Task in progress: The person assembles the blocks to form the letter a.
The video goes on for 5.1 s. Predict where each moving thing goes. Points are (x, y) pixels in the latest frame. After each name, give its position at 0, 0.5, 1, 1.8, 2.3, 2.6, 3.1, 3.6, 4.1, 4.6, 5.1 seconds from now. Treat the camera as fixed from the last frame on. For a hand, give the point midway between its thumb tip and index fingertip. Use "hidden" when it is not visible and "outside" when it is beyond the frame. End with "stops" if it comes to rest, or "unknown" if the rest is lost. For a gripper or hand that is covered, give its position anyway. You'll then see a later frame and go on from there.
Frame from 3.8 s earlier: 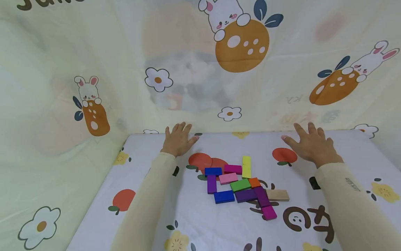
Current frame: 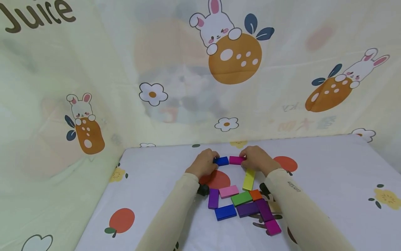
left hand: (225, 161) (225, 159) (225, 158) (226, 156) (226, 156) (227, 156) (226, 155) (226, 155) (225, 159) (230, 181) (229, 185)
right hand: (246, 160) (246, 159) (247, 157) (247, 155) (247, 155) (247, 155) (248, 153) (255, 163) (255, 175) (257, 171) (257, 167)

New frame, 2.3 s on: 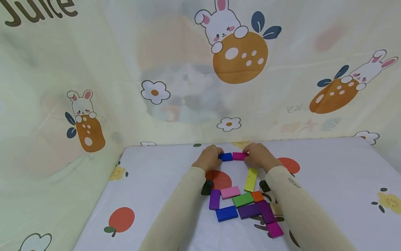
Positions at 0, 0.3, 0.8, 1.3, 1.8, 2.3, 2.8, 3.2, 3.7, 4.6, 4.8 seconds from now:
left hand: (228, 156) (228, 156) (228, 156) (228, 155) (227, 159) (231, 182) (230, 186) (231, 188) (232, 191) stops
right hand: (249, 156) (249, 156) (250, 154) (257, 164) (258, 176) (259, 172) (259, 168) (251, 155) (249, 155) (236, 155) (234, 155)

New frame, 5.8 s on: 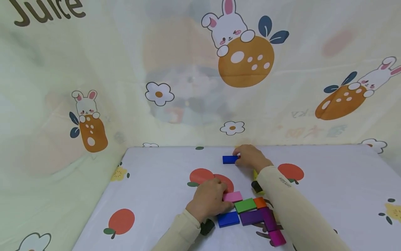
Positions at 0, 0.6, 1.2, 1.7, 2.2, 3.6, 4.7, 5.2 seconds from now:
long yellow block: (256, 176) (256, 176) (256, 176) (256, 176) (259, 182) (262, 170) stops
right hand: (240, 159) (242, 159) (247, 158) (250, 155) (262, 173) (265, 165) stops

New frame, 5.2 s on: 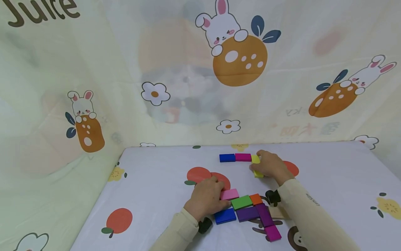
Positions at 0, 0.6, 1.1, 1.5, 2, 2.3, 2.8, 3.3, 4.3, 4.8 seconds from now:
light pink rectangular block: (229, 194) (229, 194) (229, 194) (229, 194) (230, 193) (235, 184) (242, 179) (245, 175) stops
left hand: (232, 196) (232, 196) (232, 196) (232, 196) (231, 194) (235, 185) (242, 180) (245, 177) (246, 178) (247, 180)
right hand: (259, 161) (262, 162) (274, 177) (276, 182) (276, 183) stops

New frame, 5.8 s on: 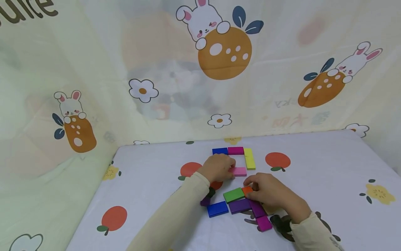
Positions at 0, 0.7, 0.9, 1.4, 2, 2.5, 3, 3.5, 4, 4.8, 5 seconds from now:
small orange square block: (247, 190) (252, 184) (255, 181) (254, 176) (253, 174) stops
right hand: (249, 189) (255, 184) (258, 182) (258, 176) (257, 174) stops

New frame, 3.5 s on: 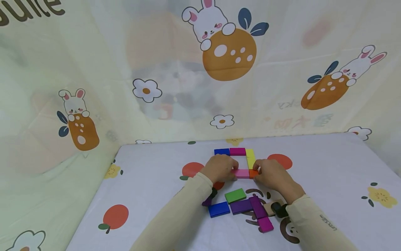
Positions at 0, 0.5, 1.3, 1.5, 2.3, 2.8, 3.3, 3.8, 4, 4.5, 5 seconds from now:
left hand: (242, 174) (242, 174) (242, 174) (242, 174) (242, 174) (242, 174) (231, 177) (216, 192) (223, 190) (236, 191) (233, 189)
right hand: (259, 174) (259, 174) (259, 174) (259, 174) (259, 173) (259, 174) (263, 183) (267, 192) stops

